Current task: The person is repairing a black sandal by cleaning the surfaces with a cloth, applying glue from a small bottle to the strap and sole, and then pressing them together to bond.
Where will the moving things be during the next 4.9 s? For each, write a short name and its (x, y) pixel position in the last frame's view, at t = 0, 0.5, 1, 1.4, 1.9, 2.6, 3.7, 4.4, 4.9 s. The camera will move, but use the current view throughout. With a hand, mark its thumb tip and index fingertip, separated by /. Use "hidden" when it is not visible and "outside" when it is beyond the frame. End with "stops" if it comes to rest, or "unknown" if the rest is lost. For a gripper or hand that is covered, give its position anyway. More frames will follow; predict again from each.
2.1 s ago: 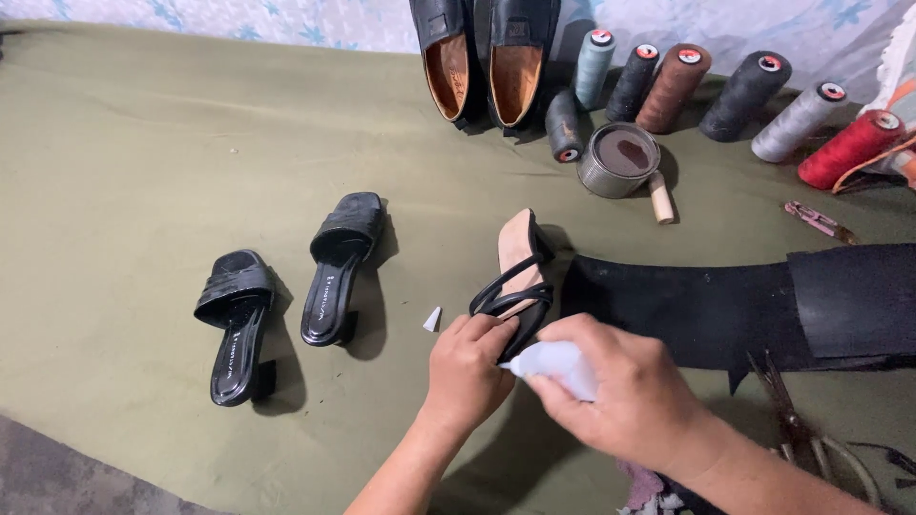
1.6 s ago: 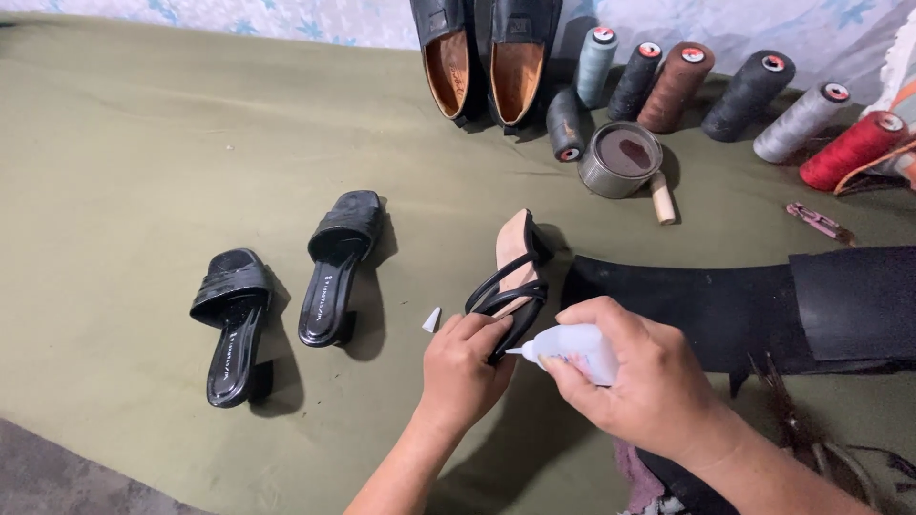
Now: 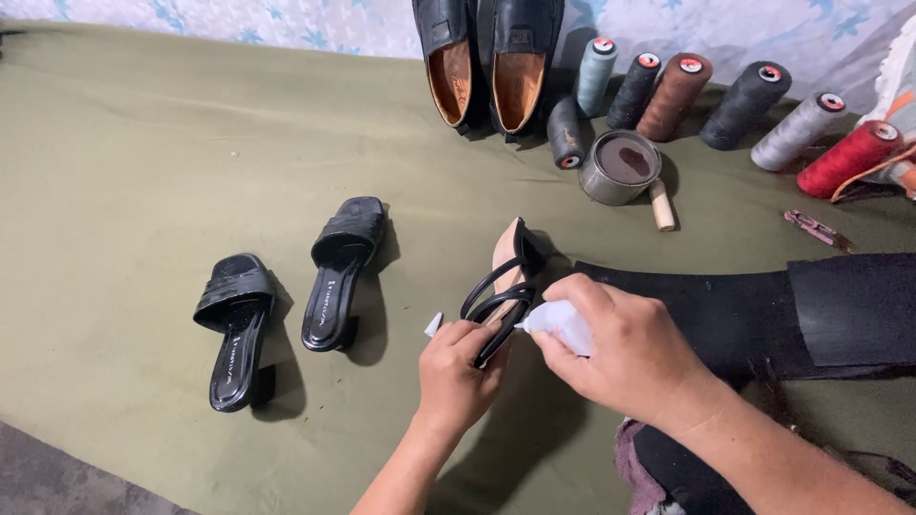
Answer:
black strappy sandal with beige insole: (504, 295) (510, 291) (523, 270) (624, 279) (568, 318) (560, 323) (529, 349) stops
small white glue bottle: (561, 325) (641, 313) (708, 329) (715, 350) (716, 349) (687, 356) (697, 323) stops
left hand: (504, 340)/(500, 329) (503, 350)/(504, 331) (557, 301)/(573, 286) (623, 302)/(624, 270) (582, 348)/(551, 287) (571, 352)/(554, 339) (577, 356)/(574, 344) stops
right hand: (543, 335)/(556, 300) (641, 327)/(637, 293) (725, 338)/(692, 311) (743, 371)/(703, 325) (746, 344)/(702, 331) (684, 363)/(710, 341) (677, 326)/(706, 298) (681, 321)/(697, 289) (682, 321)/(697, 291)

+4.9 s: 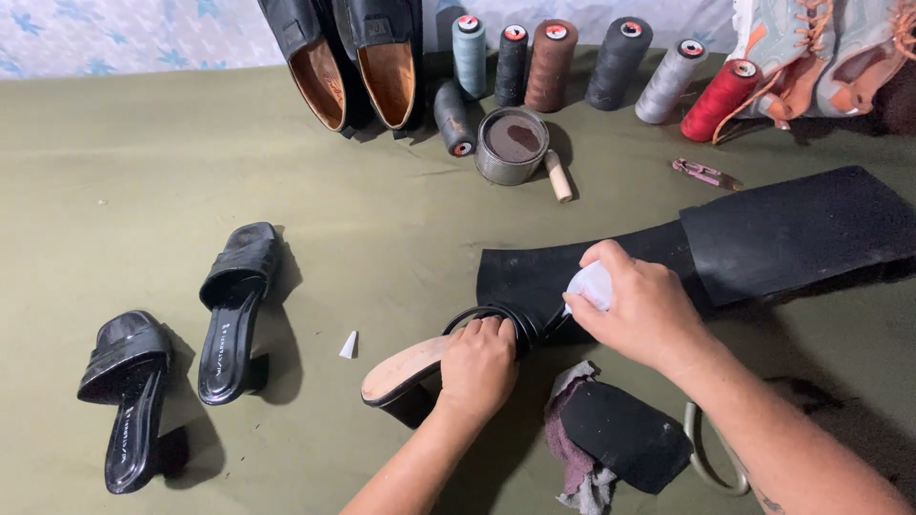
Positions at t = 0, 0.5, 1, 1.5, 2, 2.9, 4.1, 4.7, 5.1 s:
small white glue bottle: (590, 289) (592, 284) (625, 287) (632, 309) (608, 322) (604, 305) (596, 314) (608, 308) (598, 319)
right hand: (578, 294)/(588, 261) (580, 293)/(587, 261) (616, 285)/(624, 269) (643, 301)/(615, 289) (592, 324)/(615, 304) (586, 311)/(609, 287) (582, 322)/(598, 292) (590, 316)/(610, 291) (582, 326)/(602, 300)

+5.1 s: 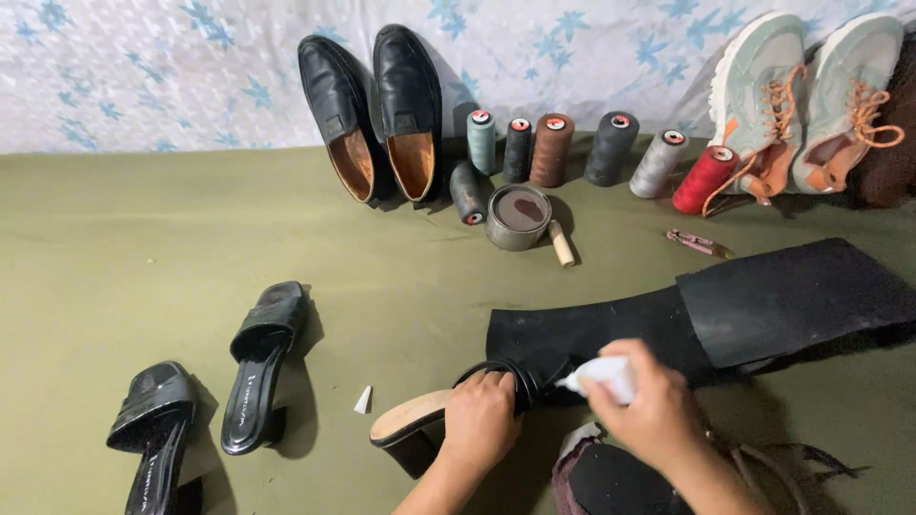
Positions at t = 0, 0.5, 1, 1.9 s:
black strappy sandal with beige insole: (457, 395) (459, 395) (484, 378) (444, 398)
small white glue bottle: (603, 378) (600, 375) (641, 378) (639, 255)
left hand: (504, 412)/(503, 403) (501, 412)/(505, 407) (506, 391)/(475, 386) (523, 369)/(516, 373)
right hand: (587, 384)/(605, 359) (588, 384)/(602, 358) (649, 371)/(651, 360) (624, 252)/(641, 242)

